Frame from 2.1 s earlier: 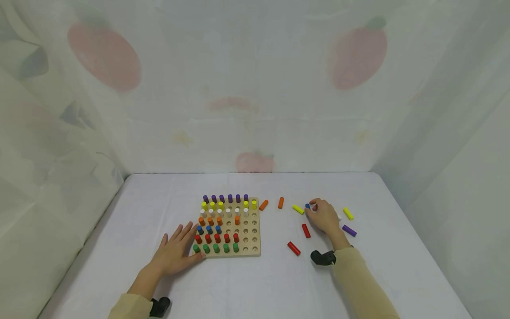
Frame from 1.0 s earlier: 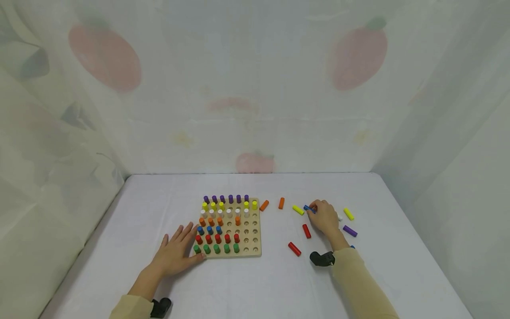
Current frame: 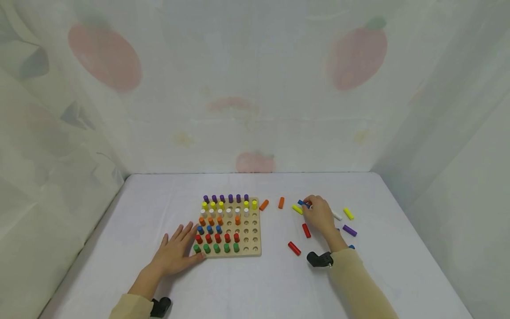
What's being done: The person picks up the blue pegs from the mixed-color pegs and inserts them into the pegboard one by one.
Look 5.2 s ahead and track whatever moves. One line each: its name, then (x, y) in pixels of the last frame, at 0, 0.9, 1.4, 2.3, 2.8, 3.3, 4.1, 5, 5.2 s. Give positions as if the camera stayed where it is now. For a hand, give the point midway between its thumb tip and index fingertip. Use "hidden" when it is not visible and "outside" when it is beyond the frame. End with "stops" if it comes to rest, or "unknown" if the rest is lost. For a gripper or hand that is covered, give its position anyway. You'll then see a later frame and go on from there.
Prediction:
blue peg: (303, 203) (286, 205) (277, 210) (252, 218) (240, 220) (232, 223) (230, 225) stops
right hand: (299, 206) (280, 206) (270, 213) (245, 221) (232, 222) (224, 224) (222, 227) stops

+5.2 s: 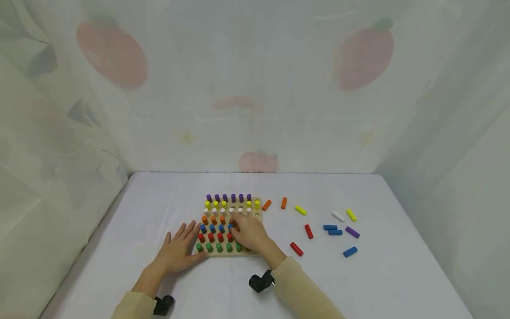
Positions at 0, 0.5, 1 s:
right hand: (224, 228) (224, 225) (231, 220)

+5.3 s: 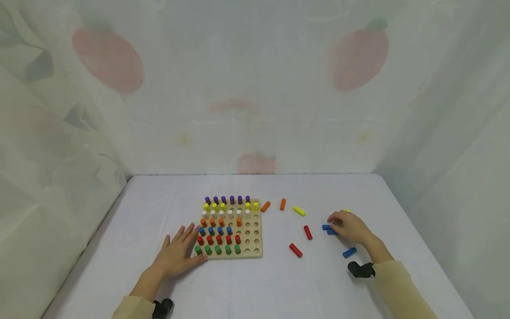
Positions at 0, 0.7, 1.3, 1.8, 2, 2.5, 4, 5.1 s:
blue peg: (328, 228) (327, 225) (326, 221) (325, 220) (324, 217) (316, 215) (282, 213) (258, 221)
right hand: (326, 226) (324, 225) (323, 224) (323, 222) (321, 220) (312, 217) (276, 217) (250, 223)

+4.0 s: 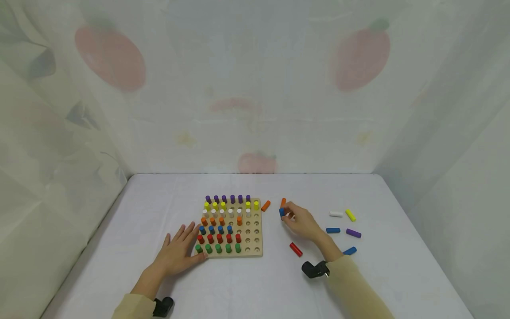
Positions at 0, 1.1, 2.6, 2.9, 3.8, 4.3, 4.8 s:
blue peg: (282, 213) (258, 220) (241, 226) (240, 225) stops
right hand: (276, 216) (251, 222) (234, 229) (233, 228) unknown

